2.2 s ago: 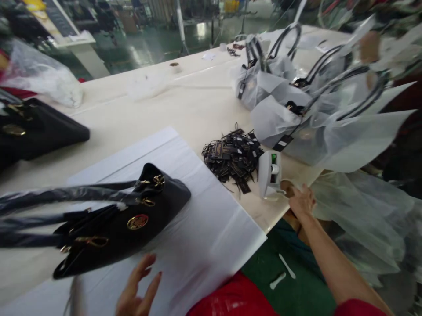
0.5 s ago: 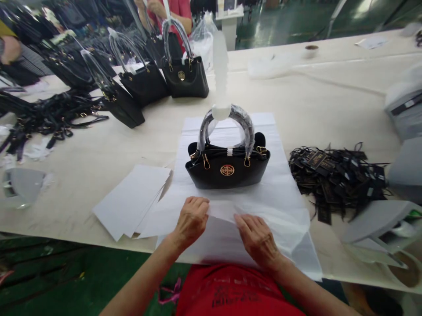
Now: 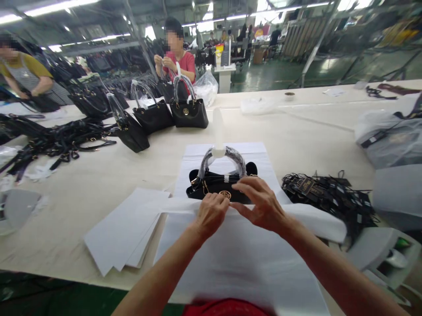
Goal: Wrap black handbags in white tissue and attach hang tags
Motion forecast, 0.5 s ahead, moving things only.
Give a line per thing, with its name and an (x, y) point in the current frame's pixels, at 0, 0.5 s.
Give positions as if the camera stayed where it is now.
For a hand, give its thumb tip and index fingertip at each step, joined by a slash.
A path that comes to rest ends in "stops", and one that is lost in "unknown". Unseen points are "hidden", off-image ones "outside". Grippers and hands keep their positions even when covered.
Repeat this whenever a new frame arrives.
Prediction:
white tissue sheet: (244, 224) (234, 211)
right hand: (233, 198)/(233, 186) (219, 167)/(226, 167)

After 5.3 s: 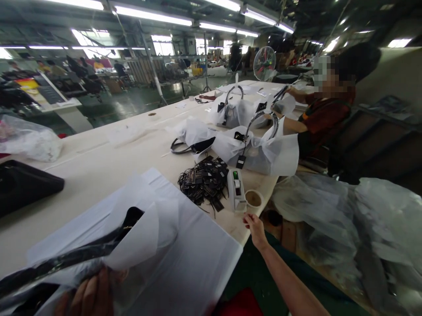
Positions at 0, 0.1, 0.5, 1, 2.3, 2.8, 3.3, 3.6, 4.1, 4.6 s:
black handbag with gold emblem: hidden (99, 259) (97, 272) (96, 276) (98, 267) (96, 271) (94, 274) (93, 277) (85, 289) (85, 289)
white tissue sheet: hidden (143, 236) (115, 271) (96, 290) (134, 252) (126, 262) (117, 275) (110, 284) outside outside
black hang tag: hidden hidden hidden hidden hidden hidden (216, 165) (188, 220) (160, 265) (158, 268)
right hand: (244, 215)/(242, 217) (245, 213)/(245, 217) (188, 271)/(194, 273) (95, 272)/(106, 281) (215, 192)/(212, 191) (216, 179)/(215, 180) (215, 166)/(216, 169) (191, 203)/(195, 205) (161, 253)/(167, 252) (159, 256)/(166, 254)

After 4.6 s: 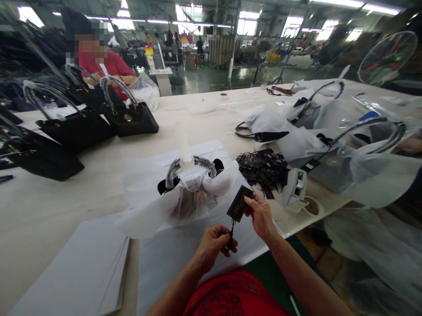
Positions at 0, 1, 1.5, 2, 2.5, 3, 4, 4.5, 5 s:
black hang tag: (240, 204) hidden hidden (194, 210) stops
right hand: (245, 197)/(245, 199) (207, 231)/(201, 231) (193, 198)/(194, 200) (177, 190)/(176, 194) (177, 190)/(177, 194) (177, 190)/(177, 193) (181, 190)/(178, 192) (183, 191)/(181, 192) (183, 188)/(182, 188)

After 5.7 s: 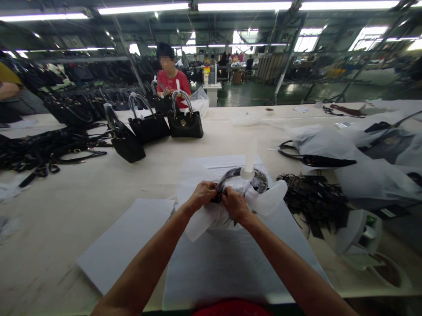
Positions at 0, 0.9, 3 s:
black hang tag: (234, 221) (231, 219) (223, 205)
left hand: (214, 194)/(219, 195) (213, 198)/(214, 201) (223, 222)/(223, 218)
right hand: (224, 195)/(223, 193) (224, 196)/(221, 197) (225, 216)/(219, 218)

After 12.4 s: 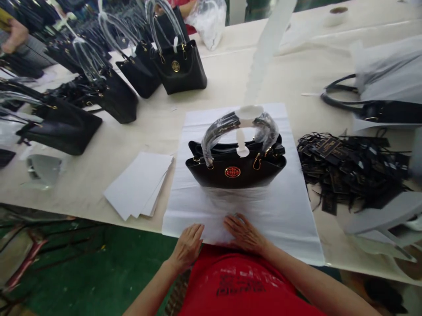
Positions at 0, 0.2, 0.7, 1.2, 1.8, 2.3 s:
left hand: (199, 240)/(205, 227) (209, 246)/(214, 231) (214, 232)/(216, 218) (210, 212)/(214, 204) (211, 229)/(214, 226) (202, 192)/(203, 197)
right hand: (230, 245)/(223, 226) (228, 242)/(223, 223) (231, 220)/(226, 208) (229, 247)/(222, 233) (226, 244)/(223, 221) (248, 204)/(238, 192)

